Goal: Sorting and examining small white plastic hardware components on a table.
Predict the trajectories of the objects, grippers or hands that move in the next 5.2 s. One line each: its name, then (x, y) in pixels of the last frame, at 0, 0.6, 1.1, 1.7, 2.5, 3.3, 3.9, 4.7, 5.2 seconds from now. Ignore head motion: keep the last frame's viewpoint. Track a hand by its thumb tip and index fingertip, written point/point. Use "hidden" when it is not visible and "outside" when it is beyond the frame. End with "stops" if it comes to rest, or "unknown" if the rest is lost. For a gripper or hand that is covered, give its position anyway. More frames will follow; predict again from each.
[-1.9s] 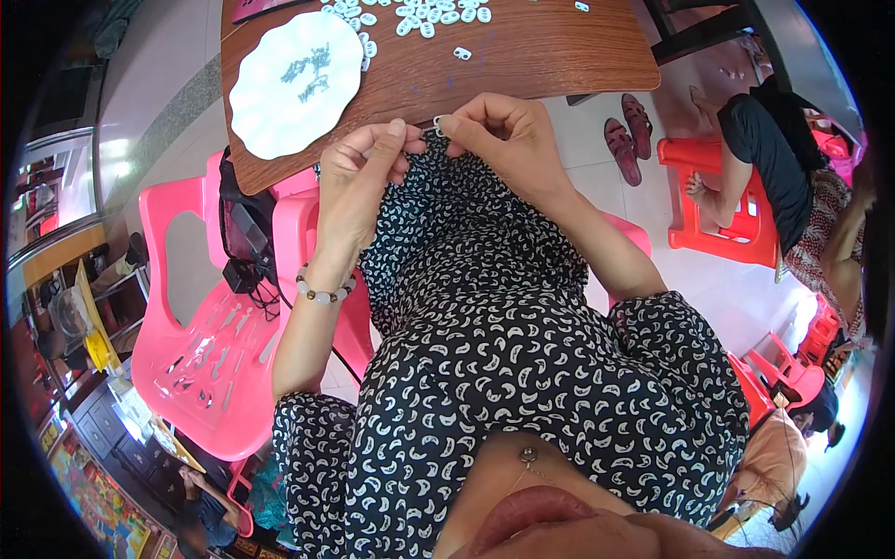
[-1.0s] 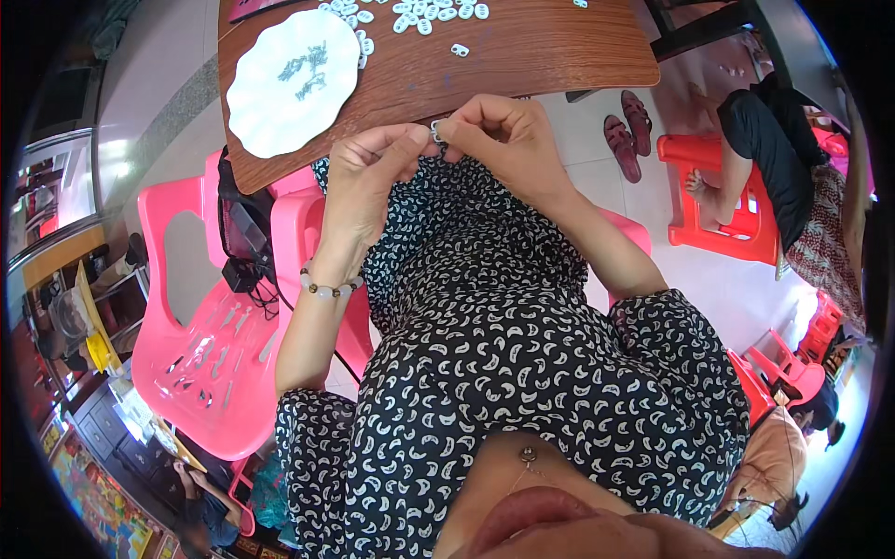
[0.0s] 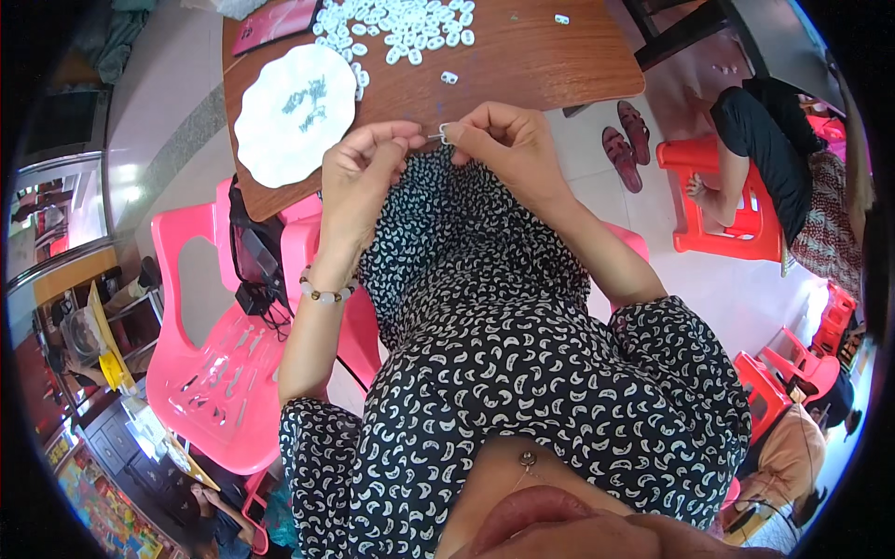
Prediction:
small white plastic two-hole insert: (445, 133) (476, 90) (470, 93) (464, 106) (446, 133) (440, 144) (446, 159) (444, 169) (440, 156)
white oval plastic cord-lock shell: hidden hidden (407, 67) (412, 117) (422, 134) (426, 146) (434, 160) (435, 167) (430, 156)
tiny metal spring: (434, 136) (465, 89) (459, 92) (452, 105) (438, 134) hidden hidden hidden hidden
left hand: (398, 135)/(413, 127) (387, 68)/(377, 54) (412, 74)/(403, 65) (396, 125)/(413, 111) (408, 142)/(418, 130) (411, 154)/(419, 138) (409, 164)/(425, 156) (410, 168)/(426, 169) (413, 160)/(427, 162)
right hand: (453, 132)/(456, 142) (485, 90)/(481, 100) (479, 92)/(476, 103) (473, 104)/(470, 116) (453, 132)/(462, 146) (441, 155)/(444, 150) (448, 174)/(420, 145) (441, 191)/(416, 153) (445, 164)/(444, 163)

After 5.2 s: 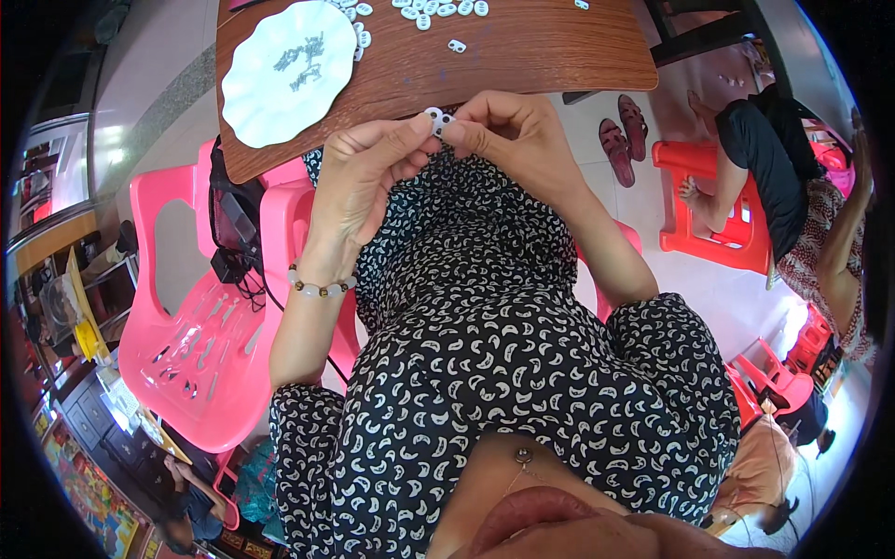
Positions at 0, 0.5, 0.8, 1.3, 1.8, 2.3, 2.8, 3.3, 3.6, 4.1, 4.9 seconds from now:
small white plastic two-hole insert: (446, 123) (444, 129) (439, 125) (457, 136) (463, 143) (466, 148) hidden hidden hidden hidden hidden
white oval plastic cord-lock shell: (435, 122) (434, 123) (431, 121) (448, 135) (454, 141) (459, 147) (456, 136) (444, 124) stops
left hand: (417, 124)/(431, 128) (416, 126)/(430, 130) (408, 120)/(425, 127) (423, 134)/(443, 138) (429, 145)/(445, 147) (434, 150)/(454, 150) (432, 147)/(448, 153) (416, 128)/(438, 132) stops
right hand: (451, 132)/(448, 132) (451, 131)/(449, 137) (457, 127)/(449, 123) (457, 150)/(420, 124) (456, 167)/(427, 136) (452, 169)/(429, 142) (453, 154)/(425, 140) (467, 131)/(416, 107) (454, 135)/(418, 110) (455, 133)/(419, 112) unknown

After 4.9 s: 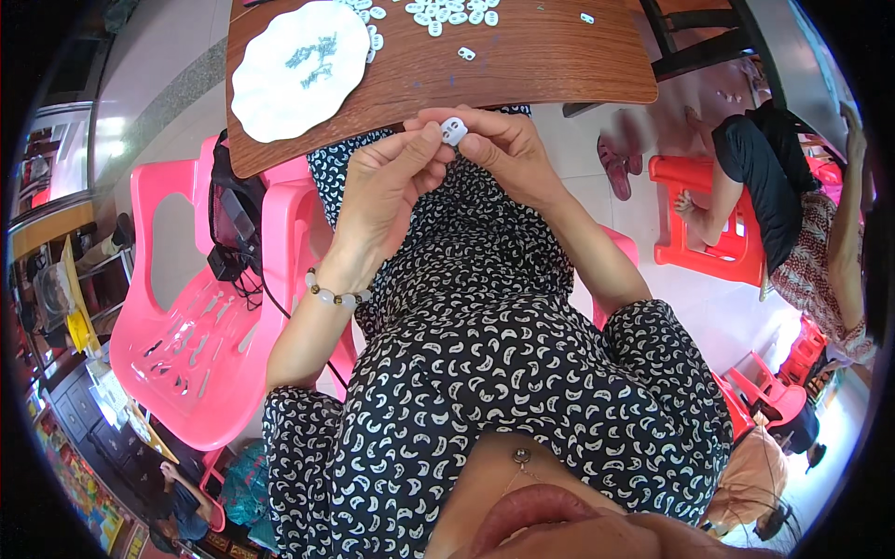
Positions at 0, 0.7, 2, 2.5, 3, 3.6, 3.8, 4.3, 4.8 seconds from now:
white oval plastic cord-lock shell: (453, 131) (478, 62) hidden hidden hidden hidden hidden hidden hidden
small white plastic two-hole insert: (467, 53) hidden hidden (487, 53) hidden hidden hidden hidden hidden
left hand: (427, 132)/(445, 139) (415, 121)/(438, 133) (418, 145)/(436, 154) (419, 144)/(433, 147) (290, 89)/(293, 82) (320, 71)/(312, 73) (323, 72)/(312, 77) (303, 52)/(315, 63) (319, 65)/(338, 79)

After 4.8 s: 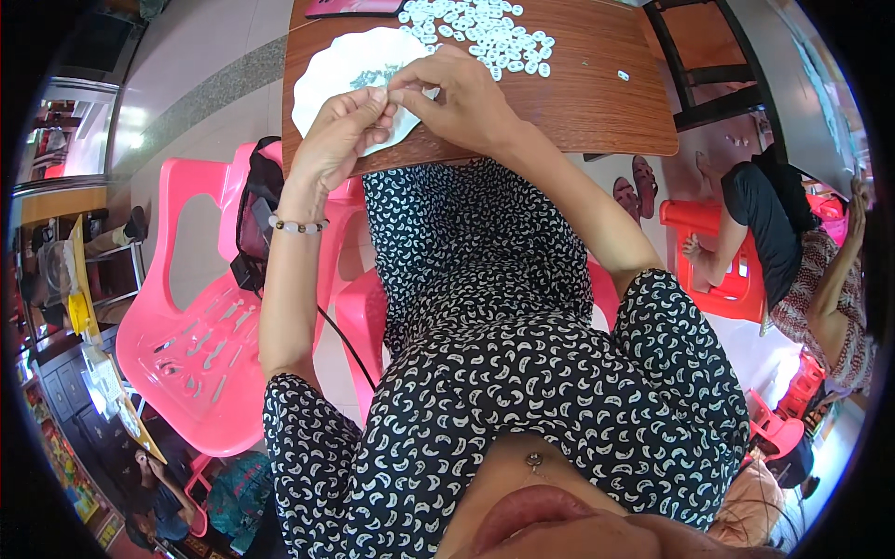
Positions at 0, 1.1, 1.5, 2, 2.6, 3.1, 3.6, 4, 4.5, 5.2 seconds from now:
small white plastic two-hole insert: hidden (484, 161) (491, 165) (490, 168) (489, 171) (487, 173) (487, 175) (490, 171) (495, 170) (530, 141)
tiny metal spring: hidden (474, 162) (481, 167) (481, 170) hidden hidden hidden (483, 171) (488, 171) (521, 139)
left hand: (385, 91)/(399, 106) (463, 159)/(468, 166) (474, 166)/(476, 172) (476, 170)/(478, 177) (478, 174)/(478, 180) (480, 175)/(479, 179) (479, 176)/(481, 179) (476, 168)/(481, 176) (470, 164)/(482, 169) (491, 80)/(470, 65)
right hand: (404, 96)/(399, 86) (494, 161)/(488, 157) (499, 164)/(495, 170) (499, 169)/(499, 174) (497, 171)/(499, 177) (496, 175)/(500, 178) (495, 178)/(497, 181) (500, 172)/(498, 176) (504, 170)/(504, 176) (539, 141)/(533, 150)

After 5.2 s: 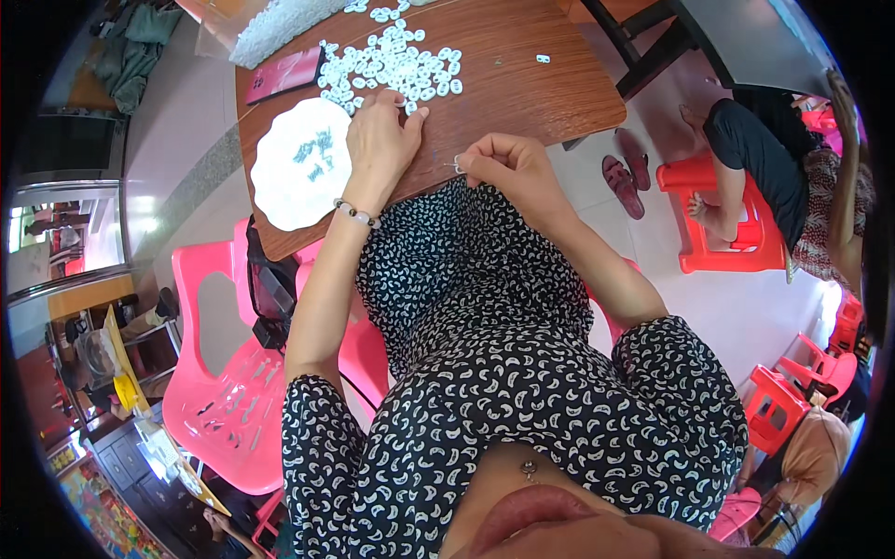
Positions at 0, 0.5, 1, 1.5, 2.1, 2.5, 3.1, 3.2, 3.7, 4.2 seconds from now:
small white plastic two-hole insert: (459, 164) (458, 163) (461, 159) (455, 173) (453, 175) (453, 175) (446, 183) (448, 186) (448, 194) (444, 187)
white oval plastic cord-lock shell: (410, 106) (416, 108) (424, 121) (432, 171) (435, 173) (435, 174) (438, 181) (439, 182) (441, 191) (435, 183)
left hand: (421, 111)/(398, 103) (414, 110)/(405, 106) (423, 123)/(421, 124) (418, 171)/(434, 167) (421, 175)/(435, 168) (422, 177)/(433, 168) (418, 180)/(434, 173) (416, 179)/(434, 177) (418, 189)/(436, 193) (417, 187)/(432, 184)
right hand: (465, 161)/(465, 171) (464, 161)/(464, 171) (466, 159)/(467, 168) (459, 170)/(465, 180) (457, 174)/(466, 181) (457, 174)/(467, 182) (448, 190)/(452, 181) (448, 194)/(448, 174) (447, 208)/(432, 179) (445, 198)/(457, 194)

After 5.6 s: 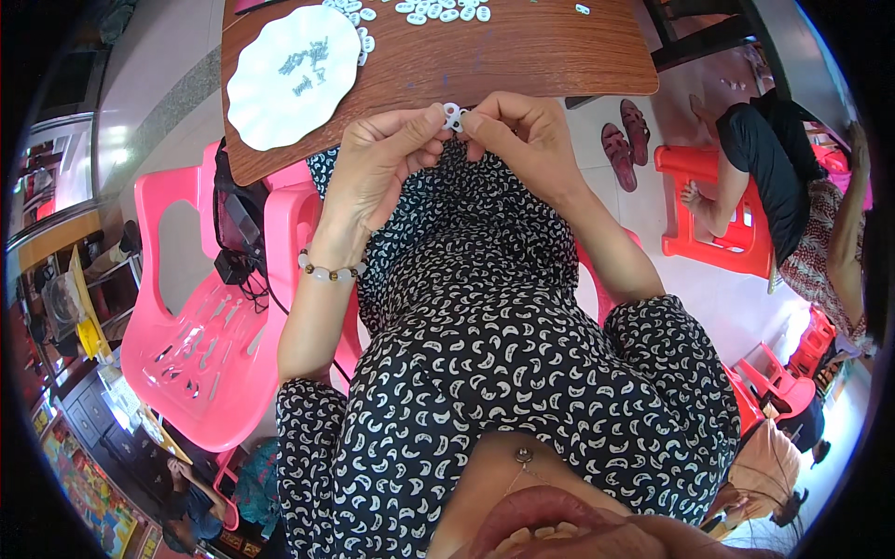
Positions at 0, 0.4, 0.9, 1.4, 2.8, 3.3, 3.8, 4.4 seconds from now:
white oval plastic cord-lock shell: (452, 116) (449, 116) (446, 116) (447, 118) (439, 52) (439, 45) (437, 48) (428, 45)
left hand: (430, 113)/(445, 115) (430, 113)/(444, 116) (429, 113)/(443, 117) (427, 115)/(444, 119) (428, 46)/(439, 52) (424, 44)/(438, 51) stops
right hand: (469, 122)/(467, 136) (463, 126)/(468, 137) (463, 127)/(467, 136) (462, 132)/(472, 138) (456, 48)/(445, 35) (455, 49)/(455, 36) (450, 46)/(448, 39) (438, 32)/(437, 31)

